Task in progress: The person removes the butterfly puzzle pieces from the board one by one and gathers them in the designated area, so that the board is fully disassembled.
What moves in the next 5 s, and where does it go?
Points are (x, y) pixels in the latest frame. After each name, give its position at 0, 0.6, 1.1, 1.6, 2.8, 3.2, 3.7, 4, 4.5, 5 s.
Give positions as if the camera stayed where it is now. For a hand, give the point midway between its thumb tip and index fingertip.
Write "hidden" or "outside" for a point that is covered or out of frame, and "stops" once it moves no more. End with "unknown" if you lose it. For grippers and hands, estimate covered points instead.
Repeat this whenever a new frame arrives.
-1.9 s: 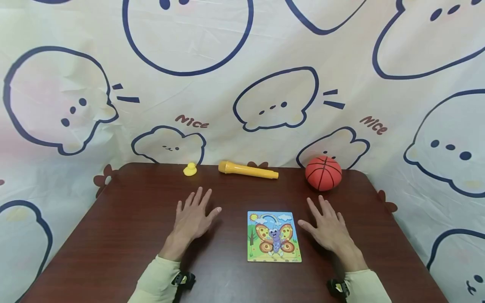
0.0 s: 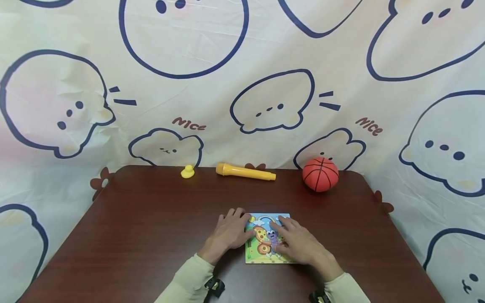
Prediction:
puzzle piece with yellow sun: (254, 221) (254, 221) (255, 219) (256, 218) (212, 213) (201, 215) (194, 216) (190, 215) stops
left hand: (249, 224) (249, 225) (250, 223) (252, 219) (205, 210) (194, 211) (186, 212) (182, 212) (190, 207) (224, 213)

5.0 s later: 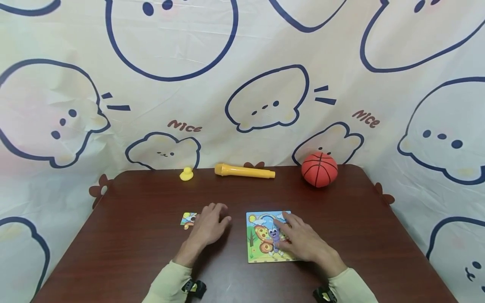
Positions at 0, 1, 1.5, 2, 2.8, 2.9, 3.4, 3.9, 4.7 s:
blue puzzle piece with rainbow: (268, 218) (268, 218) (268, 218) (268, 218) (271, 218) (270, 217) (261, 216) (243, 214) (218, 216)
left hand: (224, 213) (254, 220) (258, 224) (259, 224) (263, 218) (263, 217) (254, 214) (235, 211) (209, 212)

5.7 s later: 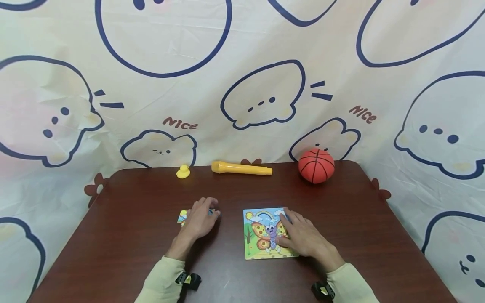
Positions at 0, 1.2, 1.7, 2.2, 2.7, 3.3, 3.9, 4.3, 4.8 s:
puzzle piece with white cloud: (279, 214) (279, 214) (279, 214) (279, 214) (280, 215) (273, 213) (249, 213) (235, 212) (229, 213)
left hand: (214, 208) (266, 221) (272, 223) (272, 224) (272, 220) (267, 218) (243, 216) (228, 213) (222, 213)

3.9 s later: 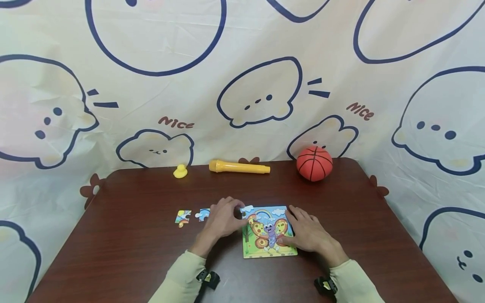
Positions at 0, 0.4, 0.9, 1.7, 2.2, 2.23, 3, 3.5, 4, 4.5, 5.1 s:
puzzle piece with white cloud: (247, 212) (233, 212) (227, 213) stops
green puzzle piece with yellow wing: (253, 230) (253, 230) (253, 230) (253, 230) (253, 230) (253, 230) (253, 230) (253, 230) (254, 230) (252, 229) (226, 231)
left hand: (242, 215) (226, 212) (220, 212) (233, 218) (245, 229) (245, 229) (247, 232) (247, 232) (246, 229) (239, 226) (216, 227)

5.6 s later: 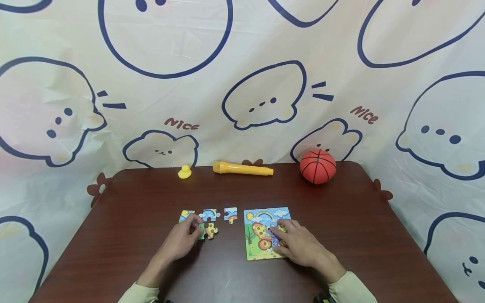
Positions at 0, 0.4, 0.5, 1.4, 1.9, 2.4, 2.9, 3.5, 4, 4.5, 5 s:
green puzzle piece with yellow wing: (208, 231) (195, 233) (193, 234) (187, 236) stops
left hand: (197, 227) (184, 227) (182, 227) (177, 226) (208, 227) (233, 231) (252, 230) (264, 231) (264, 227) (265, 227) (263, 231)
right hand: (267, 239) (267, 239) (267, 239) (267, 239) (267, 238) (270, 234) (275, 232) unknown

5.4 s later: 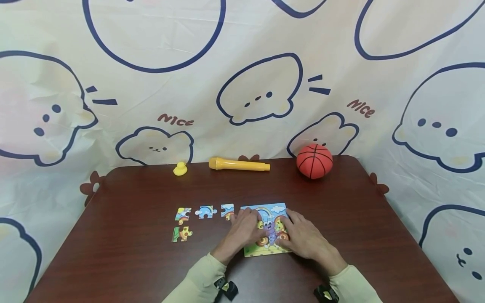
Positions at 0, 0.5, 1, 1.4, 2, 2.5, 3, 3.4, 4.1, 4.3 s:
puzzle piece with purple butterfly face: (268, 226) (269, 225) (263, 225) (245, 226) (224, 229) (209, 229) (206, 230) stops
left hand: (260, 227) (261, 224) (254, 216) (239, 217) (217, 220) (202, 221) (200, 220) (204, 216) (234, 223) (241, 224)

